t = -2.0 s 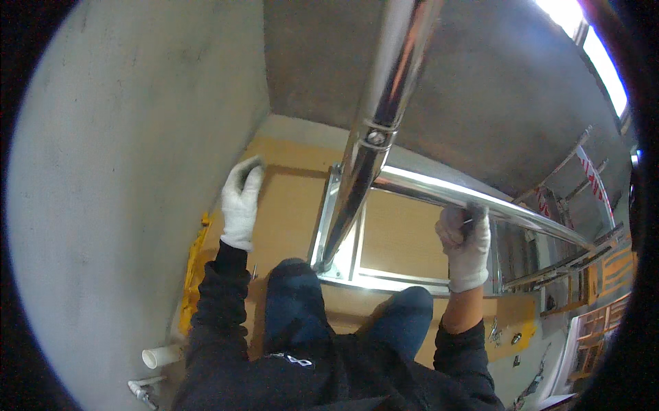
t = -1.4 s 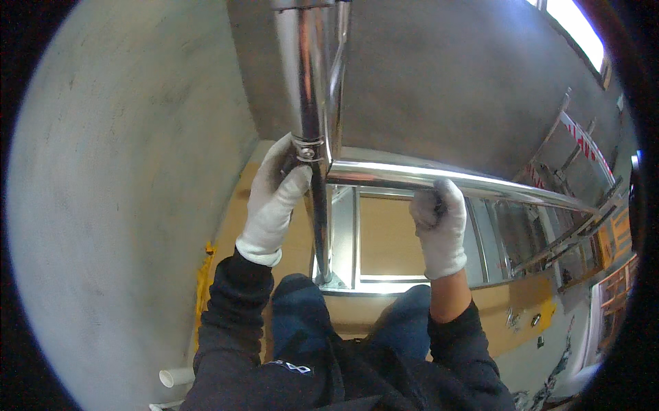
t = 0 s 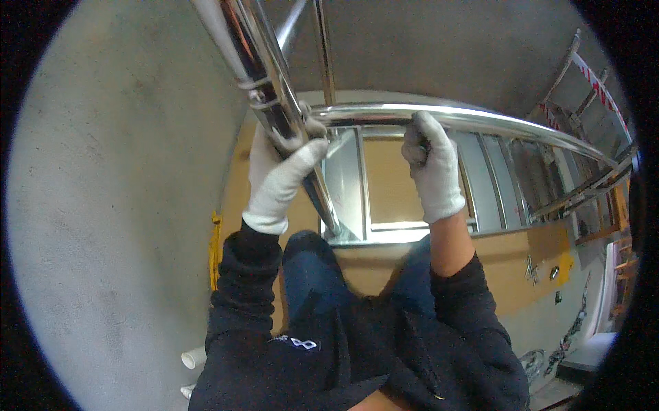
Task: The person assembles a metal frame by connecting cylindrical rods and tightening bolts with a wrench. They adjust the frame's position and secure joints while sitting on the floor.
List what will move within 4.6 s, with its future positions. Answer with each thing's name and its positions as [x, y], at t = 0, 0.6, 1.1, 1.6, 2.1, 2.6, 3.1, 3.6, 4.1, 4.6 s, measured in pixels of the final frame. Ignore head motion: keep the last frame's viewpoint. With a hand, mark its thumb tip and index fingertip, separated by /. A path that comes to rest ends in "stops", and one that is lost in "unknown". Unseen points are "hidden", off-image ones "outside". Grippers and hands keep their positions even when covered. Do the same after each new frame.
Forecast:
metal L-shaped hex key: hidden hidden [352, 179] [329, 122] [316, 89] [296, 98] [286, 91] [279, 88] [278, 92] [283, 89]
left hand: [322, 145]/[302, 111] [315, 155]/[299, 123] [281, 127]/[251, 79] [309, 103]/[278, 43] [270, 91]/[268, 51] [264, 85]/[271, 43] [274, 92]/[274, 37] [266, 92]/[273, 38] [270, 81]/[274, 45] [268, 81]/[274, 40]
right hand: [422, 117]/[419, 139] [422, 135]/[416, 141] [357, 196]/[334, 161] [320, 136]/[307, 104] [327, 95]/[302, 67] [302, 107]/[304, 83] [286, 112]/[291, 93] [280, 109]/[282, 89] [271, 113]/[284, 97] [281, 111]/[280, 93]

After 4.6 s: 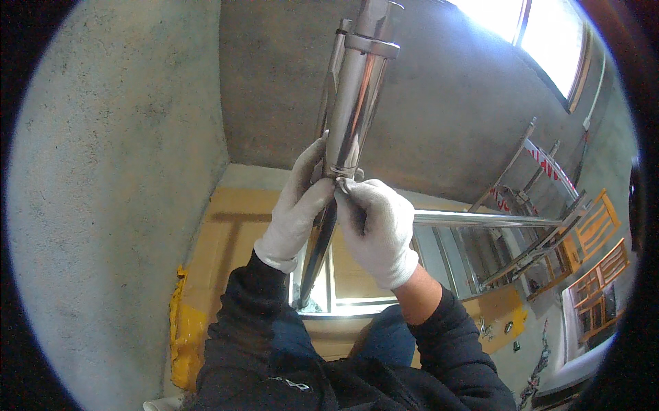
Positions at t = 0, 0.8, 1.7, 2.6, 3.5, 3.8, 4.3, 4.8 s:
right hand: [336, 202]/[342, 190] [356, 202]/[363, 193] [345, 199]/[351, 193] [336, 202]/[344, 199] [340, 204]/[345, 204] [338, 202]/[345, 201] [334, 206]/[347, 196] [333, 206]/[346, 201]

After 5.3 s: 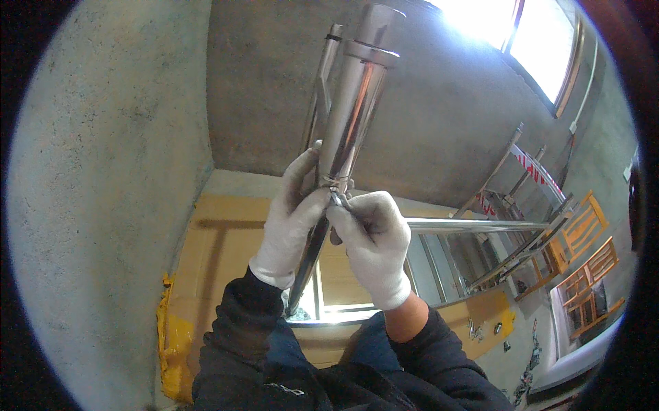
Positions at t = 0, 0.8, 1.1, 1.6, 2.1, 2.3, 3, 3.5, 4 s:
metal L-shaped hex key: [340, 200] [337, 199] [340, 195] [358, 191] [375, 188] [347, 208] [342, 200] [341, 199] [334, 189]
left hand: [324, 186]/[315, 150] [324, 190]/[316, 149] [319, 182]/[317, 148] [323, 185]/[315, 147] [328, 185]/[328, 145] [321, 181]/[318, 144] stops
right hand: [331, 213]/[343, 212] [331, 209]/[342, 212] [332, 207]/[347, 209] [350, 203]/[343, 199] [381, 198]/[381, 184] [347, 218]/[352, 207] [339, 213]/[347, 206] [336, 213]/[343, 207] [359, 204]/[361, 198]

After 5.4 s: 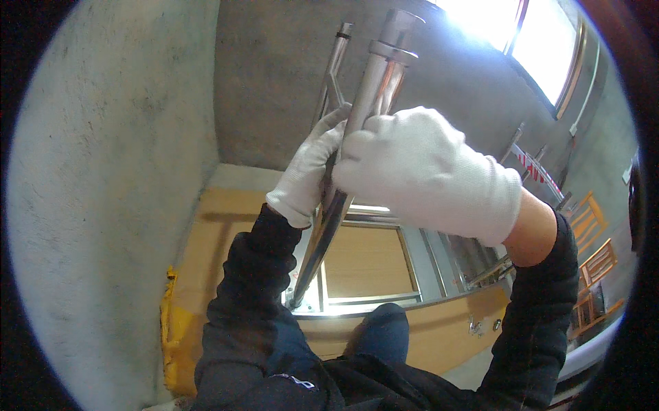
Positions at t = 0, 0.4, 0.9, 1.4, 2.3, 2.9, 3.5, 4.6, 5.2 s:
metal L-shaped hex key: hidden [383, 186] [358, 188] [380, 184] [374, 276] [380, 284] [367, 262] [360, 183] [356, 183]
left hand: [343, 123]/[350, 115] [330, 131]/[354, 126] [342, 149]/[344, 127] [342, 148]/[338, 130] [387, 254]/[389, 242] [382, 239]/[386, 228] [385, 237]/[389, 217] [334, 159]/[342, 134] [331, 154]/[341, 133]
right hand: [372, 176]/[361, 170] [384, 192]/[390, 183] [360, 200]/[362, 192] [382, 190]/[373, 185] [378, 289]/[373, 219] [397, 296]/[362, 242] [376, 272]/[354, 232] [358, 196]/[363, 190] [353, 196]/[357, 191]

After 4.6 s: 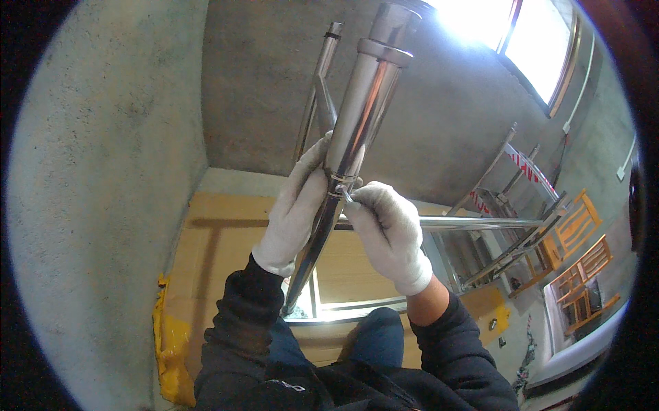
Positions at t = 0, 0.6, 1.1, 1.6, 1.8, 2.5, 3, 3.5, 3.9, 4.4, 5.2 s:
metal L-shaped hex key: [348, 196] [344, 196] [340, 193] [337, 178] hidden hidden hidden [322, 217] [327, 248] [385, 193] [380, 181]
left hand: [321, 171]/[330, 142] [317, 166]/[328, 142] [313, 164]/[326, 141] [324, 167]/[329, 140] [330, 163]/[337, 139] [302, 162]/[319, 145] [295, 215]/[287, 189] [295, 224]/[278, 209] [323, 256]/[309, 239] [314, 171]/[309, 138] [344, 193]/[339, 138]
right hand: [347, 210]/[352, 204] [341, 211]/[346, 205] [333, 209]/[338, 204] [372, 198]/[368, 191] [367, 228]/[332, 218] [337, 227]/[335, 218] [340, 237]/[343, 225] [357, 253]/[345, 236] [351, 253]/[344, 238] [356, 206]/[371, 203] [351, 190]/[368, 202]

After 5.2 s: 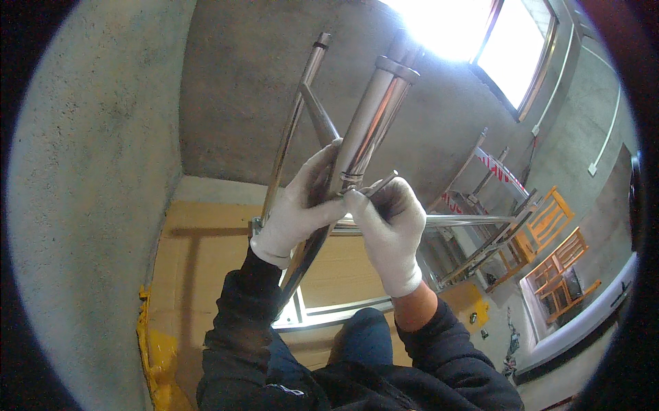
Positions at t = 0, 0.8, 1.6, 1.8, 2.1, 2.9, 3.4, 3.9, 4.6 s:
metal L-shaped hex key: [379, 186] [376, 174] hidden hidden hidden hidden [337, 193] [330, 191] hidden
left hand: [344, 197]/[337, 147] [342, 190]/[331, 143] [325, 183]/[324, 148] [313, 184]/[308, 153] [319, 253]/[316, 240] [330, 222]/[322, 229] [332, 222]/[325, 226] [303, 226]/[311, 226] [338, 208]/[326, 196]
right hand: [353, 194]/[368, 205] [346, 184]/[357, 194] [347, 233]/[340, 230] [342, 230]/[335, 220] [348, 240]/[339, 231] [349, 207]/[360, 192] [333, 207]/[340, 205] [342, 204]/[350, 198] [346, 213]/[352, 200]

